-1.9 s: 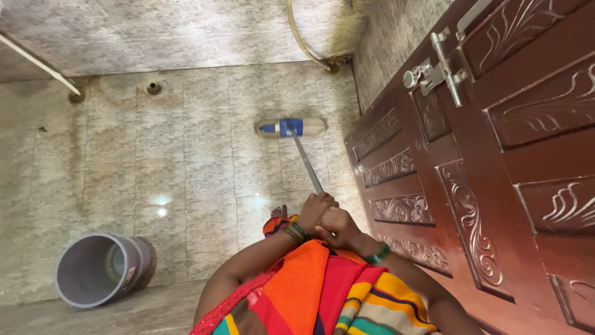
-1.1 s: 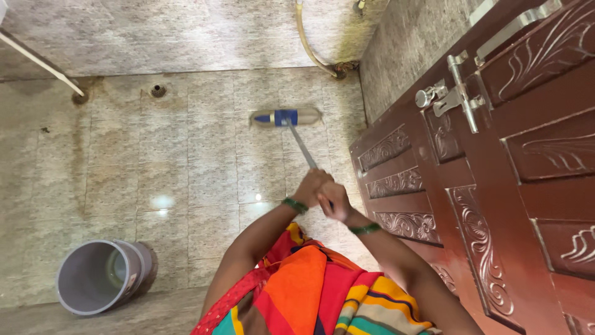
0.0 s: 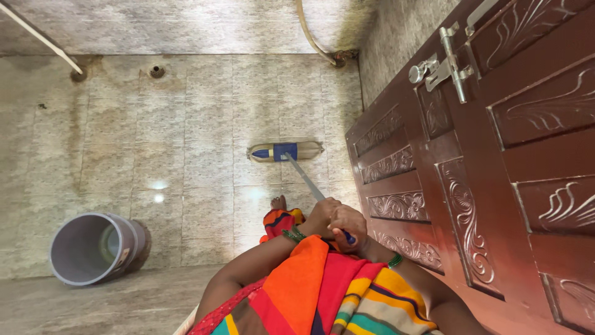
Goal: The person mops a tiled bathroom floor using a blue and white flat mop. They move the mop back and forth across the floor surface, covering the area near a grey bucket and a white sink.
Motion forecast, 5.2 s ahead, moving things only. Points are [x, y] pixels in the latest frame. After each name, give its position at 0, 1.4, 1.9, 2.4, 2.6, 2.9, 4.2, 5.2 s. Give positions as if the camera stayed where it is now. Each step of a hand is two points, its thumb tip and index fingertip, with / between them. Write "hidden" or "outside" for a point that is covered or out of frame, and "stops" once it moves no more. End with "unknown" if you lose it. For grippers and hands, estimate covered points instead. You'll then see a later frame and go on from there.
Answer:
blue and white flat mop: [289, 157] [284, 150] [275, 123] [267, 80] [273, 101] [285, 140] [281, 103] [285, 101]
left hand: [345, 230]/[344, 220] [336, 217]/[337, 205] [323, 194]/[324, 184] [303, 168]/[307, 156] [319, 184]/[320, 175] [339, 211]/[337, 204] [318, 185]/[320, 175] [316, 168]/[318, 160]
right hand: [332, 228]/[331, 228] [318, 209]/[315, 201] [303, 189]/[300, 179] [288, 168]/[288, 151] [303, 181]/[304, 167] [321, 203]/[320, 196] [304, 191]/[305, 173] [297, 158]/[295, 151]

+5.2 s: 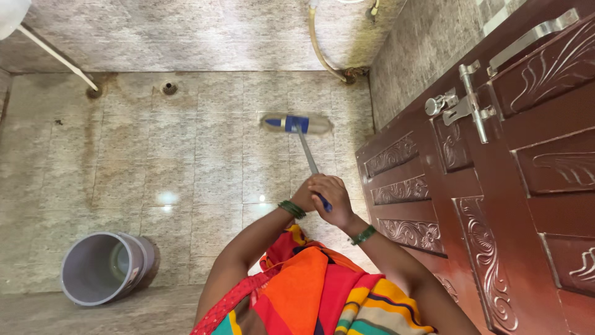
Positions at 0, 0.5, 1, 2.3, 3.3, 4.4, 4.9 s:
blue and white flat mop: [300, 132] [297, 132] [306, 185] [309, 177] [299, 110] [293, 126] [289, 107]
left hand: [331, 199]/[332, 191] [334, 224]/[334, 211] [353, 253]/[357, 245] [355, 254]/[359, 244] [318, 200]/[321, 193] [327, 197]/[326, 194] [317, 193]/[319, 184]
right hand: [313, 196]/[311, 188] [319, 225]/[319, 216] [333, 259]/[332, 249] [340, 260]/[338, 252] [302, 212]/[305, 197] [312, 206]/[310, 188] [304, 217]/[306, 190]

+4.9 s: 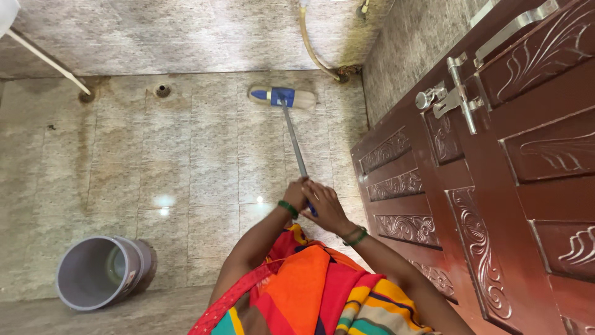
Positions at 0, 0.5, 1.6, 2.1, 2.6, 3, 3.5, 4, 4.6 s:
blue and white flat mop: [284, 106] [301, 179] [283, 123] [296, 173] [276, 116] [274, 113] [297, 181] [285, 139] [279, 128]
left hand: [314, 191]/[316, 182] [351, 251]/[354, 241] [322, 215]/[326, 206] [350, 243]/[350, 236] [320, 187]/[321, 182] [317, 205]/[318, 198] [361, 247]/[359, 239] [332, 216]/[334, 210] [325, 215]/[327, 206]
right hand: [302, 214]/[303, 188] [340, 265]/[335, 251] [315, 228]/[315, 209] [336, 256]/[334, 246] [306, 191]/[303, 185] [305, 217]/[305, 206] [350, 249]/[349, 246] [321, 218]/[318, 213] [315, 222]/[315, 216]

